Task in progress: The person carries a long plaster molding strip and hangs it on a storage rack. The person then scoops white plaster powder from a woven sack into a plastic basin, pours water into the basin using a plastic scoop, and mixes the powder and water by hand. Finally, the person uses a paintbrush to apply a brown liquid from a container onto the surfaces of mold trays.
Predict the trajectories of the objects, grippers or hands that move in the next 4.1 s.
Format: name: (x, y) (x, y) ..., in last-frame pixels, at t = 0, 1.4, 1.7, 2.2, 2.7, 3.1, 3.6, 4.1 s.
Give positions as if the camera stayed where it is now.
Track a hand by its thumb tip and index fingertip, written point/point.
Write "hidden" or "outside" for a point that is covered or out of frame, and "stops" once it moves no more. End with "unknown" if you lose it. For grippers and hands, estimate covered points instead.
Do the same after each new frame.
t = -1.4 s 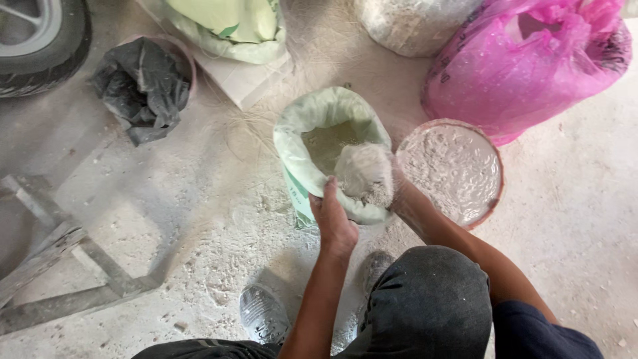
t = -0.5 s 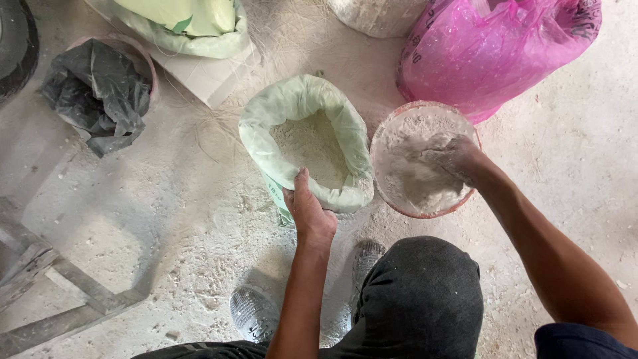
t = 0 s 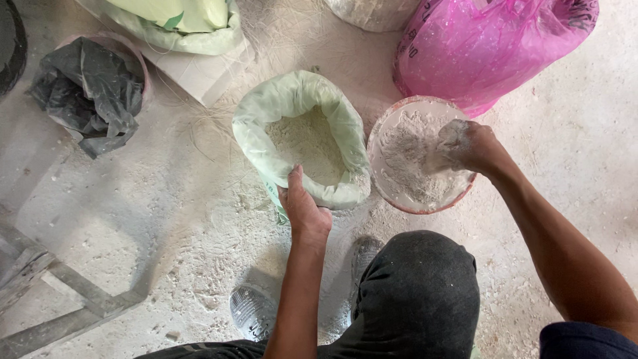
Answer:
open pale green sack of plaster powder: (301, 144) (293, 143) (290, 144) (267, 146) (289, 144) stops
left hand: (295, 168)/(286, 161) (215, 140)/(169, 146) (220, 100)/(195, 104) (227, 155)/(224, 149) (251, 174)/(198, 141) (256, 164)/(206, 127) (256, 160)/(203, 127) (263, 159)/(213, 126)
right hand: (441, 155)/(438, 140) (462, 137)/(462, 121) (326, 113)/(328, 105) (290, 103)/(296, 101) (302, 133)/(314, 107) (322, 142)/(324, 124) (317, 151)/(321, 125) (320, 149)/(320, 124)

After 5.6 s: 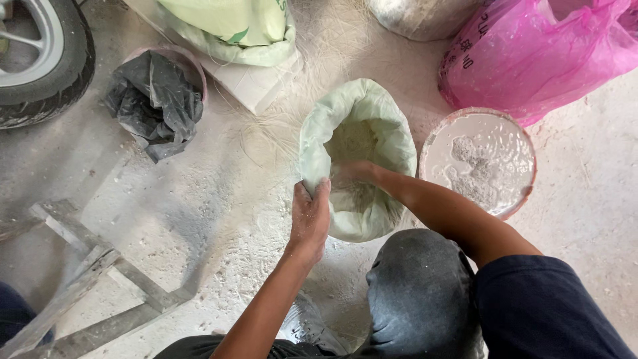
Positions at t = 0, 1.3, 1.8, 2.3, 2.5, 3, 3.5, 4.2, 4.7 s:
left hand: (325, 180)/(320, 180) (324, 179)/(316, 181) (322, 175)/(310, 177) stops
right hand: (324, 177)/(324, 175) (337, 189)/(324, 191) (468, 146)/(451, 140) (470, 168)/(462, 160) (477, 173)/(471, 167) (428, 149)/(417, 148) (316, 143)/(312, 129) (323, 197)/(311, 195) (357, 162)/(340, 159)

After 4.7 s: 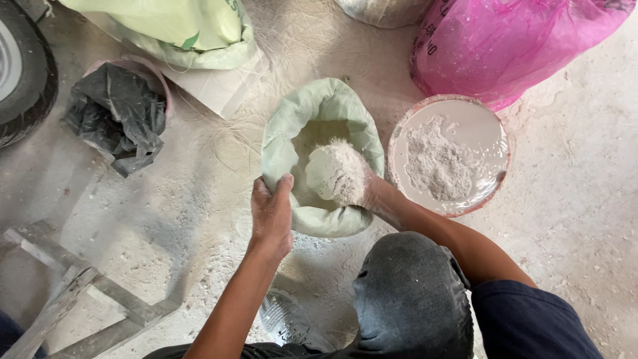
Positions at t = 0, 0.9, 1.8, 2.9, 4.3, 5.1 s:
open pale green sack of plaster powder: (322, 158) (319, 157) (315, 155) (297, 175) stops
left hand: (288, 175)/(283, 174) (286, 173)/(278, 171) (279, 171)/(271, 168) (478, 163)/(464, 173) outside unknown
right hand: (332, 157)/(315, 155) (466, 143)/(447, 146) (442, 146)/(448, 136) (573, 210)/(546, 191) outside unknown

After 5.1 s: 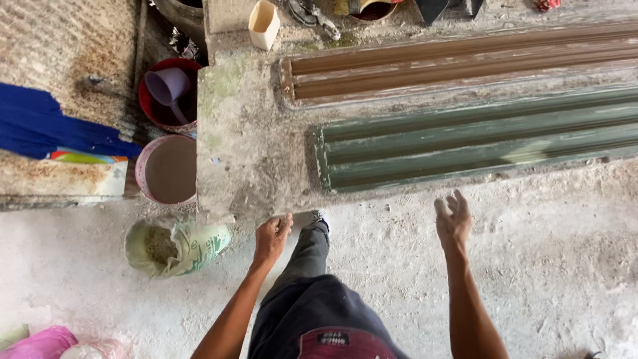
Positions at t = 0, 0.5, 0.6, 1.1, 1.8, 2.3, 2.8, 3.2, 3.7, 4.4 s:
wide paintbrush with red-tipped yellow handle: (361, 4) (361, 4) (361, 4) outside outside outside outside outside (430, 119) outside
left hand: (291, 218)/(286, 224) (288, 178)/(286, 177) (281, 192)/(275, 192) (306, 192)/(305, 196) (308, 193)/(305, 194) (306, 202)/(305, 202) (303, 196)/(302, 197) (301, 204)/(300, 206) (285, 181)/(283, 180) (458, 137)/(450, 134)
right hand: (441, 200)/(448, 194) (373, 16)/(377, 23) (359, 8)/(363, 13) outside outside outside outside outside (449, 145)/(444, 142) outside

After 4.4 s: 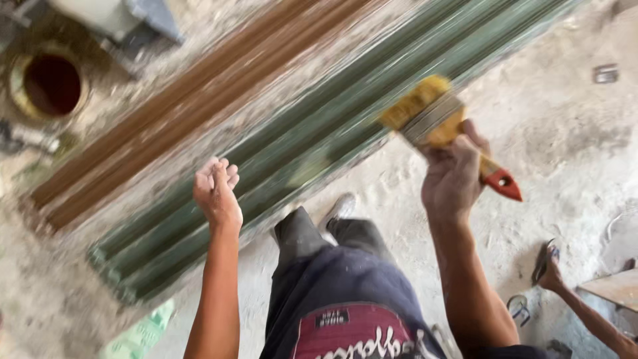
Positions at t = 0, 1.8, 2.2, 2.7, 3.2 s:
wide paintbrush with red-tipped yellow handle: (446, 130) outside outside outside (341, 61)
left hand: (218, 167)/(217, 162) outside outside (406, 58)/(392, 59) (318, 223)/(311, 220)
right hand: (461, 144)/(461, 134) outside outside outside (336, 76)/(324, 69)

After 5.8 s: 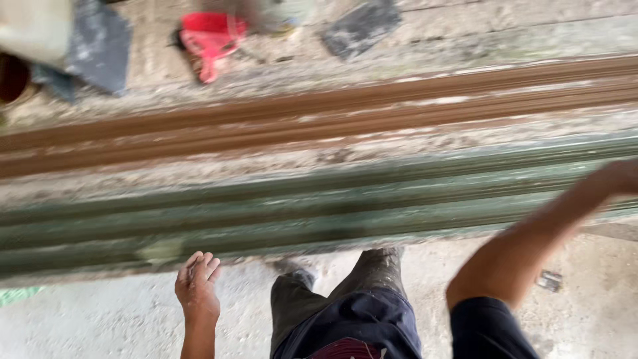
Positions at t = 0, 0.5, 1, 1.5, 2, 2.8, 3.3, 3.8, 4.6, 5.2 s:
wide paintbrush with red-tipped yellow handle: hidden hidden (444, 122) outside (402, 108) (144, 129) outside (195, 137) outside (250, 155)
left hand: (202, 258)/(201, 252) (352, 174)/(344, 172) (388, 140)/(381, 138) (333, 183)/(328, 180) (260, 220)/(258, 214) (113, 343)/(124, 335) outside outside/(16, 301) outside (23, 240)/(33, 236)

